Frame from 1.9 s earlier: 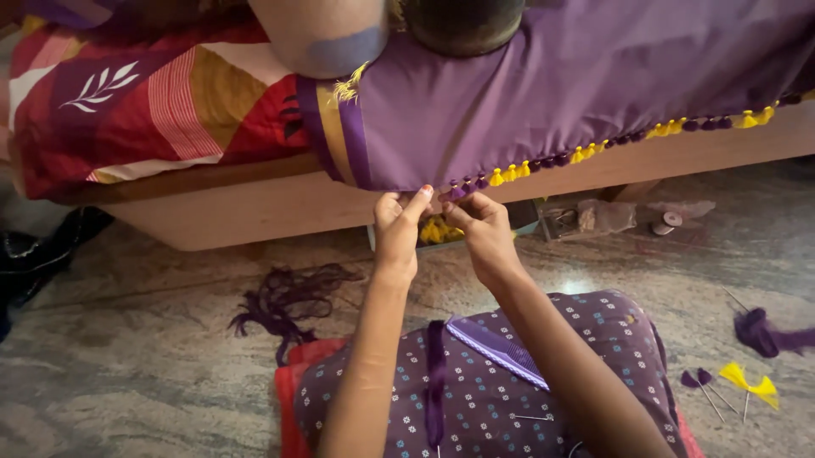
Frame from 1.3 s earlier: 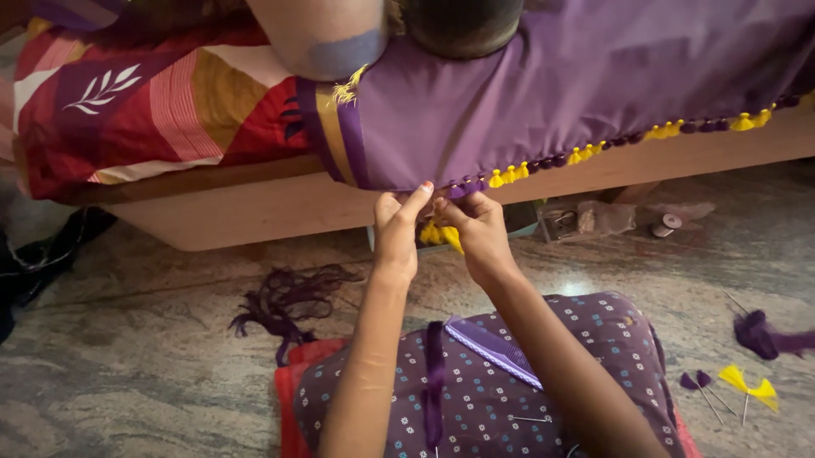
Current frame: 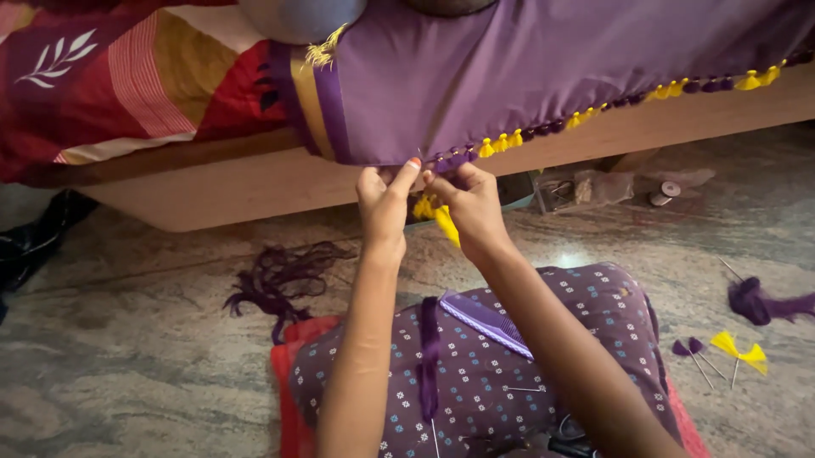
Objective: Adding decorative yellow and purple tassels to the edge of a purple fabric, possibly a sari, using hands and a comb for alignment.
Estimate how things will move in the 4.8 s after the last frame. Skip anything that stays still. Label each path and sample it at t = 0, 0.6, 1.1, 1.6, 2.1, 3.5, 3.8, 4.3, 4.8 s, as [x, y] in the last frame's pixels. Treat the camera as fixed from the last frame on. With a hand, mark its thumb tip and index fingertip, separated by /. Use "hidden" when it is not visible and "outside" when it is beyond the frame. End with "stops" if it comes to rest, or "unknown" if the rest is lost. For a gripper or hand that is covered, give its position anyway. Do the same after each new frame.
yellow thread tassel: [446, 225] [435, 214] [428, 225] [424, 217] [421, 198] [430, 185] [427, 159] [429, 119] [423, 206]
left hand: [413, 161]/[406, 162] [417, 160]/[408, 160] [402, 147]/[415, 165] [401, 144]/[411, 168] [435, 167]/[425, 154] [409, 159]/[430, 150] [409, 164]/[435, 154] [424, 169]/[431, 155] [411, 169]/[394, 163]
right hand: [428, 176]/[425, 172] [435, 179]/[462, 156] [410, 186]/[409, 173] [412, 185]/[409, 176] [436, 173]/[435, 162] [434, 88]/[432, 88] [438, 23]/[440, 25] outside [443, 241]/[442, 239]

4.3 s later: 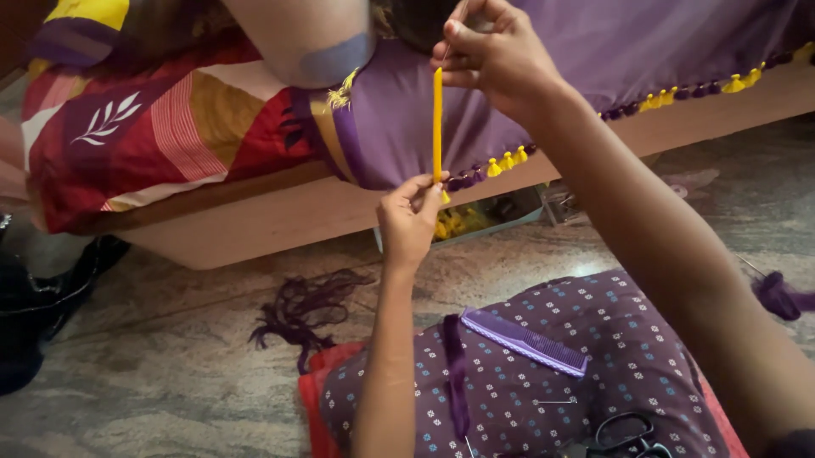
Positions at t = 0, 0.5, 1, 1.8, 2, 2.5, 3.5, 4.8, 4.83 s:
yellow thread tassel: [438, 137] [439, 221] [434, 213] [438, 217] [432, 209] [426, 204] [427, 205] [433, 218] [433, 219]
lavender plastic comb: [523, 341] [523, 341] [523, 341] [513, 333] [518, 324] [501, 174] [496, 178] [528, 354] [528, 354]
left hand: [437, 185]/[442, 172] [424, 185]/[407, 181] [423, 196]/[412, 212] [427, 182]/[435, 191] [423, 182]/[433, 189] [426, 198]/[434, 192] [427, 203]/[433, 203] [425, 204]/[427, 200] [423, 203]/[424, 198]
right hand: [451, 22]/[455, 24] [462, 253]/[460, 251] [429, 181]/[427, 200] [501, 329]/[482, 288] [519, 339]/[506, 312] [487, 187]/[465, 175] [476, 193]/[463, 181] [417, 181]/[415, 194] [419, 184]/[415, 195]

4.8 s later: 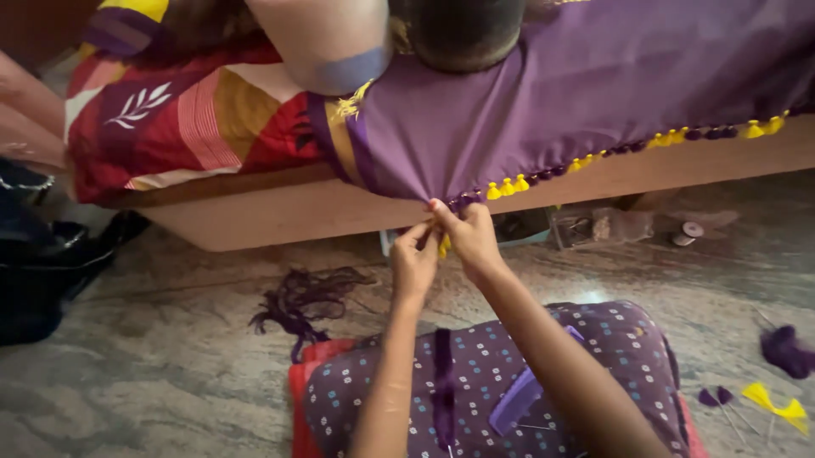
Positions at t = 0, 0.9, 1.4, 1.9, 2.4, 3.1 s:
yellow thread tassel: [443, 239] [438, 222] [437, 225] [440, 232] [443, 228] [448, 238]
lavender plastic comb: [527, 384] [540, 377] [521, 236] [513, 201] [533, 255] [540, 237]
left hand: [434, 223]/[437, 217] [434, 195]/[444, 206] [431, 196]/[439, 203] [431, 199]/[438, 204] [435, 197]/[442, 209] [441, 201]/[449, 218]
right hand: [432, 204]/[428, 214] [526, 377]/[510, 366] [518, 243]/[508, 229] [510, 219]/[486, 206] [522, 246]/[511, 232] [512, 228]/[503, 230]

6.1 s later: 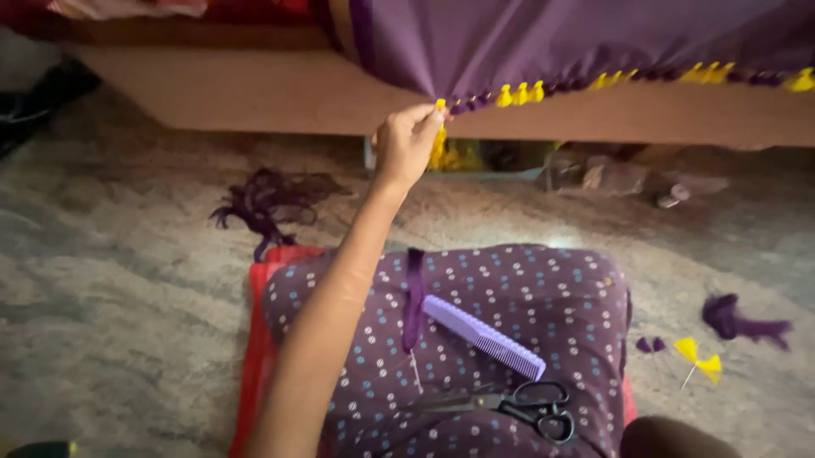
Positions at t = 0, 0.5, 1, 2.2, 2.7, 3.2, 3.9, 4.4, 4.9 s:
yellow thread tassel: [438, 137] [434, 151] [433, 150] [433, 152] [431, 151] [431, 152] [434, 151] [432, 158] [442, 162]
left hand: [442, 109]/[445, 113] [435, 129]/[437, 126] [435, 121]/[437, 119] [435, 124]/[438, 124] [434, 124]/[435, 123] [434, 124]/[435, 121] [433, 124]/[436, 120] [431, 130]/[440, 135] [442, 133]/[452, 135]

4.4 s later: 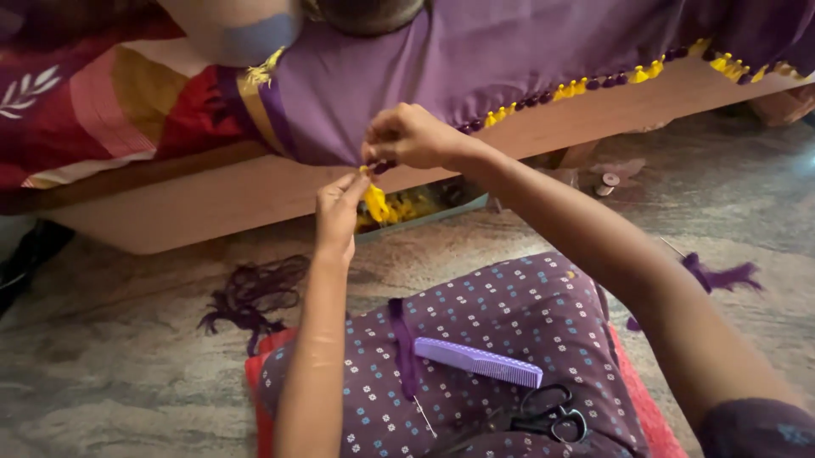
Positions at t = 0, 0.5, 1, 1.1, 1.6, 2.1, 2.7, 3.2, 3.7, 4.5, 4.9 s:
right hand: [372, 153]/[369, 150] [387, 168]/[385, 165] [329, 173]/[333, 172] [333, 168]/[338, 167] [378, 184]/[375, 177] [378, 182]/[373, 173] [383, 180]/[375, 173] [391, 179]/[371, 168] [349, 176]/[349, 170] [370, 191]/[363, 176] [385, 166]/[385, 158]

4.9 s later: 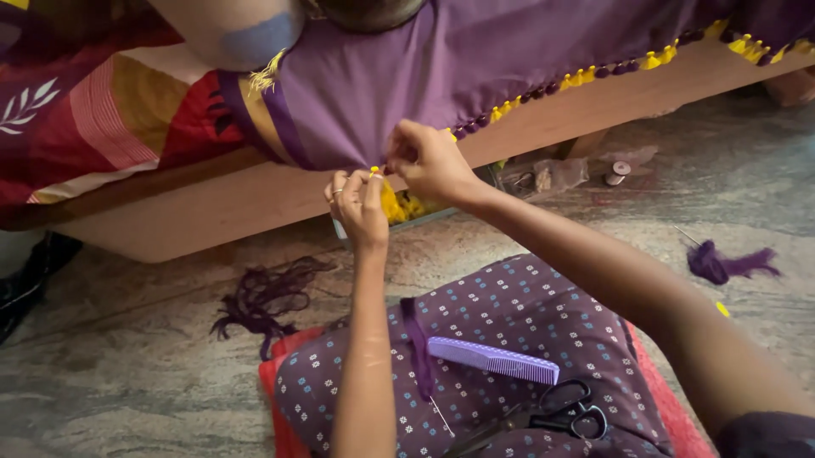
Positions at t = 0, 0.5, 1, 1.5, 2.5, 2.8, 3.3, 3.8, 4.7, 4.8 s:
left hand: [377, 174]/[376, 184] [378, 175]/[378, 183] [381, 183]/[369, 180] [365, 166]/[364, 164] stops
right hand: [396, 161]/[395, 152] [384, 150]/[389, 150] [383, 166]/[380, 170] [384, 166]/[384, 168] [382, 176]/[379, 163] [389, 175]/[389, 171] [390, 181]/[391, 179] [384, 166]/[380, 140] [381, 178]/[377, 168] [378, 180]/[375, 166]

